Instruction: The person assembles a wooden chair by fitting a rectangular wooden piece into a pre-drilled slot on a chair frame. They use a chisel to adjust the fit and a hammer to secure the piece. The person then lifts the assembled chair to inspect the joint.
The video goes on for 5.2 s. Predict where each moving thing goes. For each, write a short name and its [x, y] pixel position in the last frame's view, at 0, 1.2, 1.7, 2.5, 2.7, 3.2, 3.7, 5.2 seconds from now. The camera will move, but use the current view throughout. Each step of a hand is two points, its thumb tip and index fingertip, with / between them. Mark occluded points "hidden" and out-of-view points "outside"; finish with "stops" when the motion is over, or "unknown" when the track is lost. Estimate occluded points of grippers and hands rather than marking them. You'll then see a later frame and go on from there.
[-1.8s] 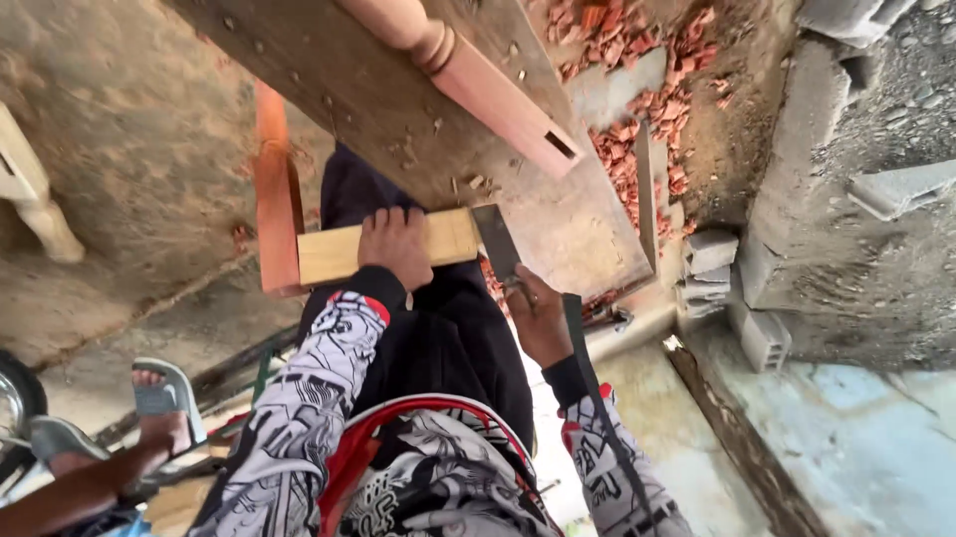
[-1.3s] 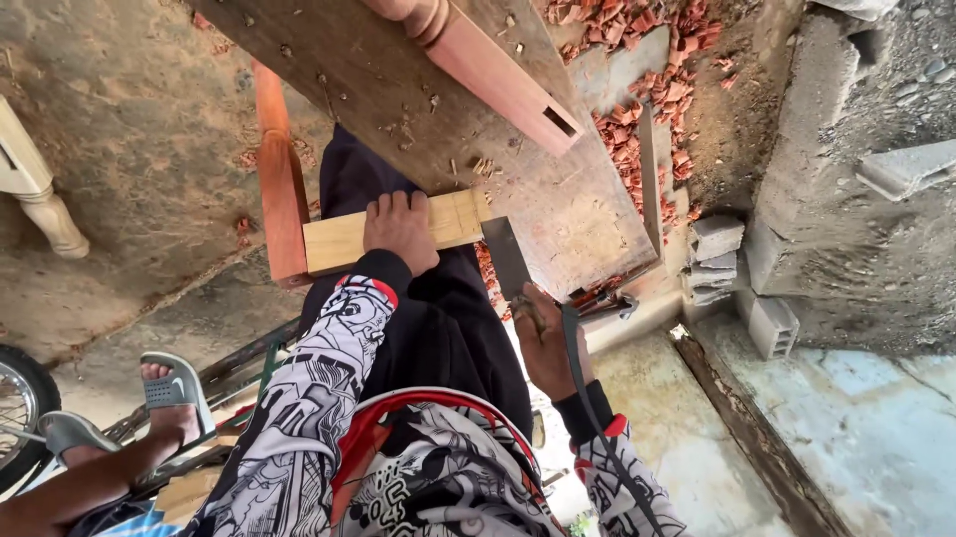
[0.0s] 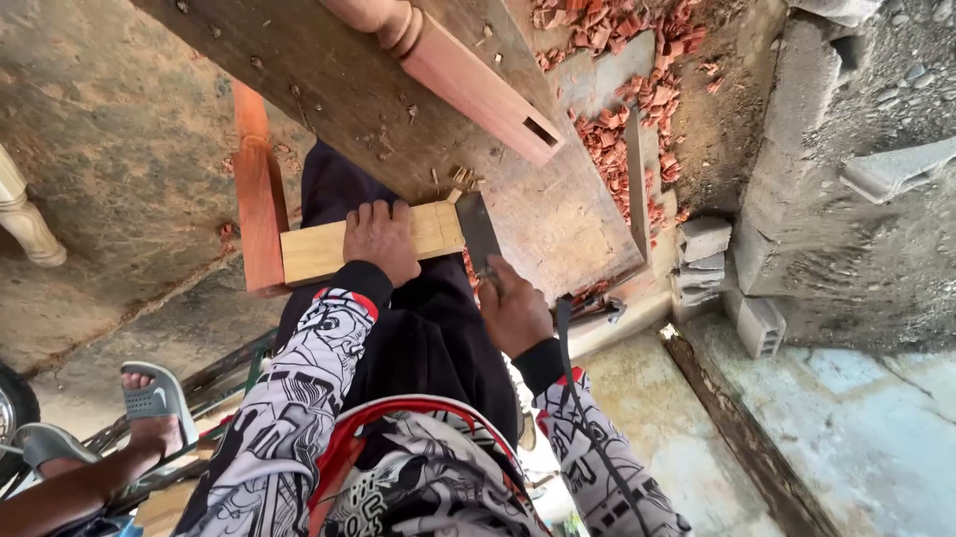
yellow wooden rail joined to a reddish turned leg: [317, 251] [365, 257] [408, 262] [456, 342] [483, 357] [565, 299] [682, 316] [601, 185]
wide chisel with wooden handle: [481, 243] [574, 275] [568, 238] stops
left hand: [401, 248]/[398, 209] [363, 300]/[360, 249] [406, 313]/[405, 238] [439, 375]/[465, 305] [468, 385]/[493, 316] [779, 185]/[630, 119] [511, 394]/[582, 309] [443, 250]/[517, 163]
right hand: [487, 277]/[493, 254] [554, 257]/[542, 261] [551, 240]/[539, 251] [459, 296]/[463, 314] [452, 306]/[455, 303] [450, 458]/[538, 324] [692, 393]/[665, 318] [602, 270]/[584, 230]

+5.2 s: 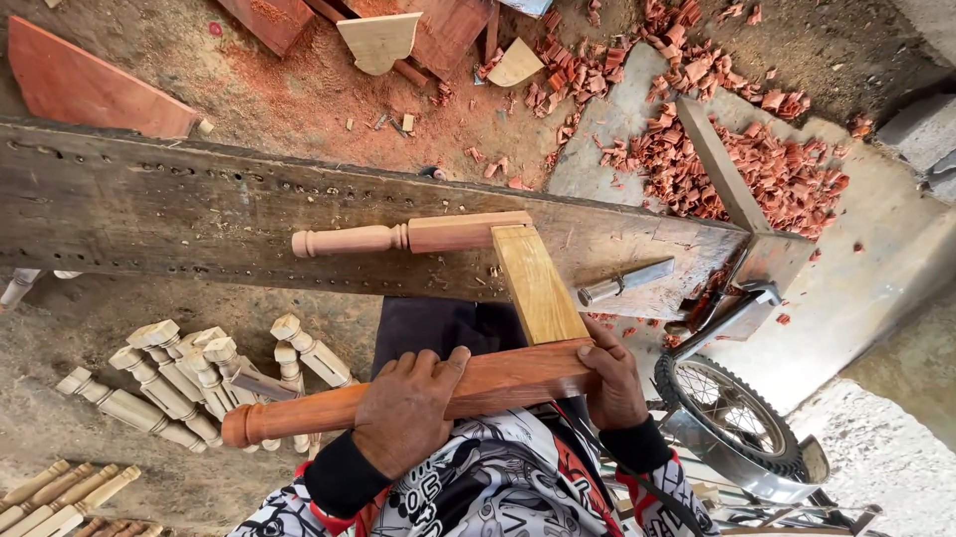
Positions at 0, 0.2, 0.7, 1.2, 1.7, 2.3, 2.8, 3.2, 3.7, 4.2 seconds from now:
yellow wooden rail joined to a reddish turned leg: [544, 306] [547, 307] [550, 310] [531, 309] [538, 297] [535, 289] [539, 286] [542, 279] [548, 274] [557, 272]
left hand: [439, 416]/[459, 350] [436, 415]/[457, 344] [443, 419]/[462, 352] [419, 416]/[446, 349] [431, 407]/[455, 334] [422, 390]/[451, 321] [432, 390]/[456, 314] [577, 371]/[548, 296] [592, 364]/[561, 297] [593, 356]/[571, 292]
right hand: [585, 352]/[577, 317] [584, 349]/[576, 317] [592, 358]/[580, 322] [573, 366]/[567, 327] [589, 336]/[576, 308] [575, 335]/[573, 304] [577, 329]/[573, 299] [579, 319]/[573, 295] stops

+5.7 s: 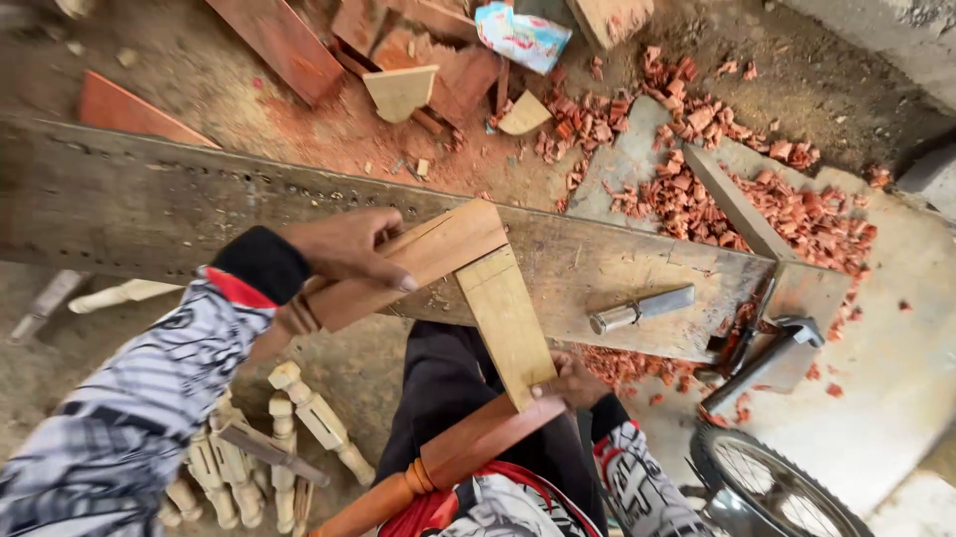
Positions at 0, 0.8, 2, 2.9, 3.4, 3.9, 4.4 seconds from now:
yellow wooden rail joined to a reddish turned leg: [511, 336] [534, 271] hidden hidden hidden [301, 359] [307, 363]
pinkish turned wooden leg with slot: [358, 291] [413, 328] [305, 307] [303, 321] [311, 310] [342, 297] [344, 299]
metal claw hammer: [759, 362] [759, 362] [689, 391] [570, 401] [579, 397] [575, 428] [567, 450]
left hand: [406, 292]/[395, 246] [442, 380]/[439, 297] [451, 319]/[453, 270] [444, 322]/[446, 276] [458, 312]/[450, 263] [503, 300]/[475, 246] [513, 293]/[473, 246]
right hand: [535, 389]/[524, 369] [632, 292]/[668, 287] [674, 395]/[666, 395] [573, 372]/[572, 334] [573, 364]/[577, 326] [572, 379]/[575, 341] [565, 382]/[566, 350]

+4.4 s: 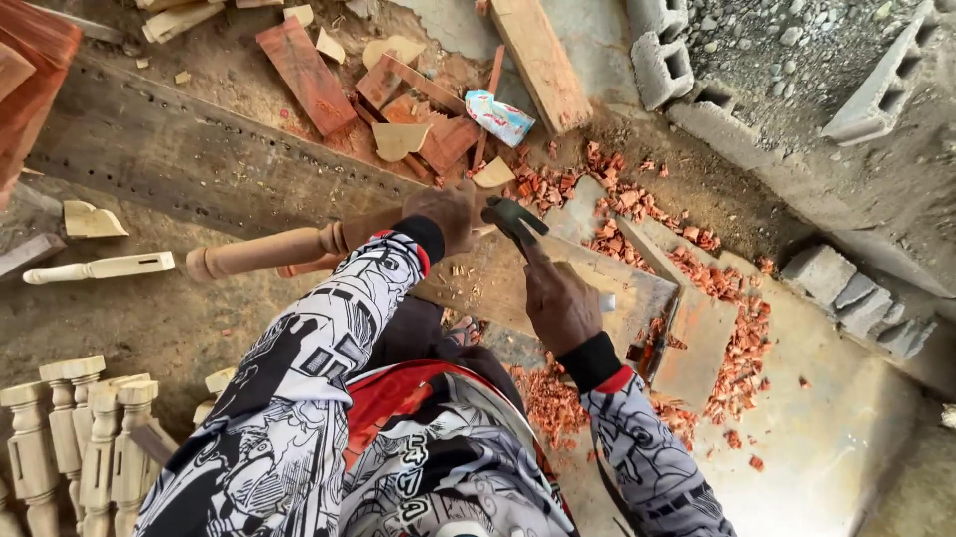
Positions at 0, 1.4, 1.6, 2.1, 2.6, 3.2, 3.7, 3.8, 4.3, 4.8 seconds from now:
yellow wooden rail joined to a reddish turned leg: [306, 267] [318, 257] [319, 257] [414, 213] [506, 171] [398, 96] [412, 117] [418, 119] [503, 153] [532, 213]
pinkish turned wooden leg with slot: [344, 236] [352, 224] [354, 222] [359, 227] [492, 211] [211, 127] [225, 165] [230, 164] [294, 180] [302, 180]
metal claw hammer: [529, 249] [527, 233] [527, 231] [536, 271] [510, 271] [484, 291] stops
left hand: [487, 228]/[459, 189] [481, 221]/[463, 176] [487, 224]/[463, 178] [486, 225]/[470, 175] [490, 228]/[488, 185] [154, 28]/[188, 5] [169, 52]/[233, 42] [190, 59]/[250, 49] [238, 51]/[298, 42] [337, 197]/[311, 85]
right hand: [526, 270]/[527, 233] [535, 256]/[540, 219] [536, 260]/[543, 221] [533, 259]/[547, 247] [512, 248]/[528, 248] [571, 109]/[541, 88] [609, 93]/[589, 68] [609, 108]/[594, 86] [688, 161]/[668, 132] [713, 240]/[675, 198]

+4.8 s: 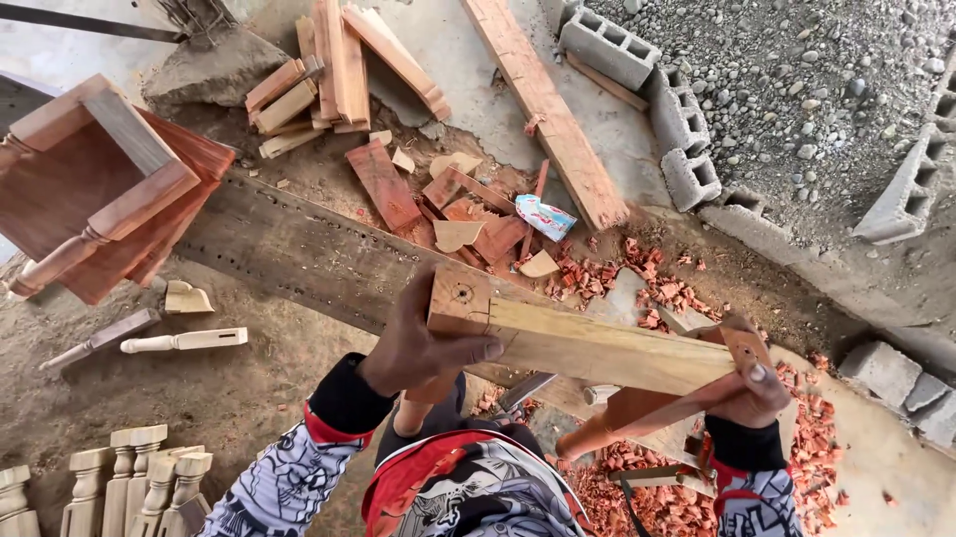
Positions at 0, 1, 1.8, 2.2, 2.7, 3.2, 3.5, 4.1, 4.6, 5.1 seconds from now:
yellow wooden rail joined to a reddish turned leg: [609, 352] [395, 429] [245, 419] [221, 360] [125, 263] [220, 245] [202, 209] [260, 222] [302, 231] [230, 233]
pinkish turned wooden leg with slot: [448, 328] [228, 435] [141, 443] [114, 372] [90, 282] [191, 345] [182, 305] [240, 316] [284, 323] [213, 326]
two-legged chair frame with grey rail: [127, 134] [127, 134] [127, 134] [127, 134] [127, 134] [127, 134] [127, 134] [136, 244] [69, 240] outside
left hand: [492, 351]/[473, 281] [164, 464]/[220, 388] [31, 490]/[51, 421] [44, 371]/[19, 344] [117, 293]/[89, 283] [120, 251]/[180, 254] [156, 307]/[191, 317] [170, 262]/[151, 283] [104, 246]/[110, 258] outside
right hand: [753, 371]/[717, 333] [566, 421]/[548, 380] [390, 364]/[360, 379] [342, 327]/[324, 344] [272, 329]/[268, 357] [207, 292]/[238, 292] [185, 250]/[230, 261] unknown

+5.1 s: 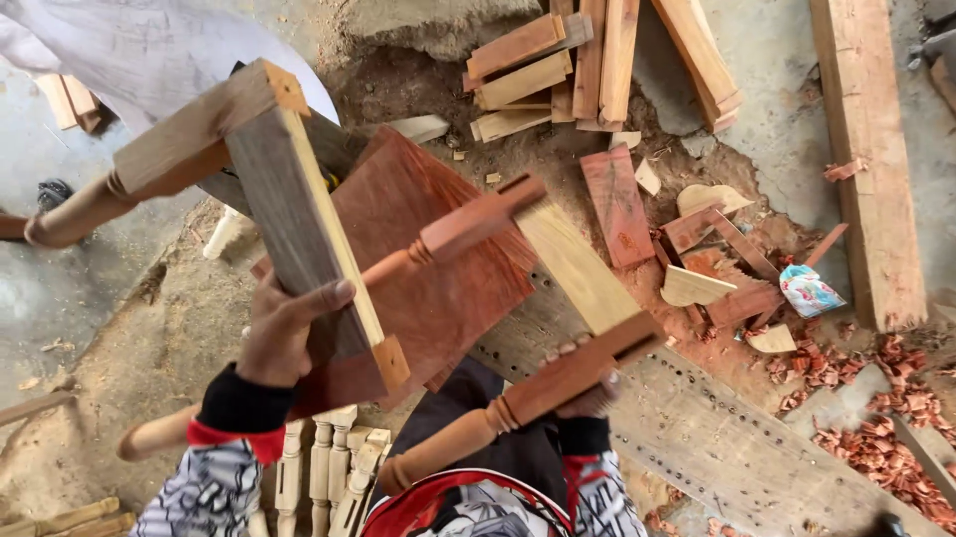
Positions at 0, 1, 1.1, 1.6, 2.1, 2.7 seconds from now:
yellow wooden rail joined to a reddish turned leg: [571, 263] [293, 261] [304, 257] [506, 218] [499, 210] [508, 200]
pinkish turned wooden leg with slot: [530, 398] hidden hidden [477, 312] [460, 308] [466, 302]
two-legged chair frame with grey rail: [299, 231] [460, 203] [464, 201] [484, 206] [483, 191] [495, 183]
left hand: [350, 289]/[337, 258] [519, 251]/[464, 251] [514, 252]/[460, 251] [381, 220]/[373, 187] [377, 208]/[356, 177] [454, 133]/[430, 122]
right hand: [610, 378]/[582, 342] [569, 313]/[530, 311] [562, 300]/[531, 302] [543, 291]/[538, 293] [539, 284]/[534, 288] [551, 267]/[547, 276]

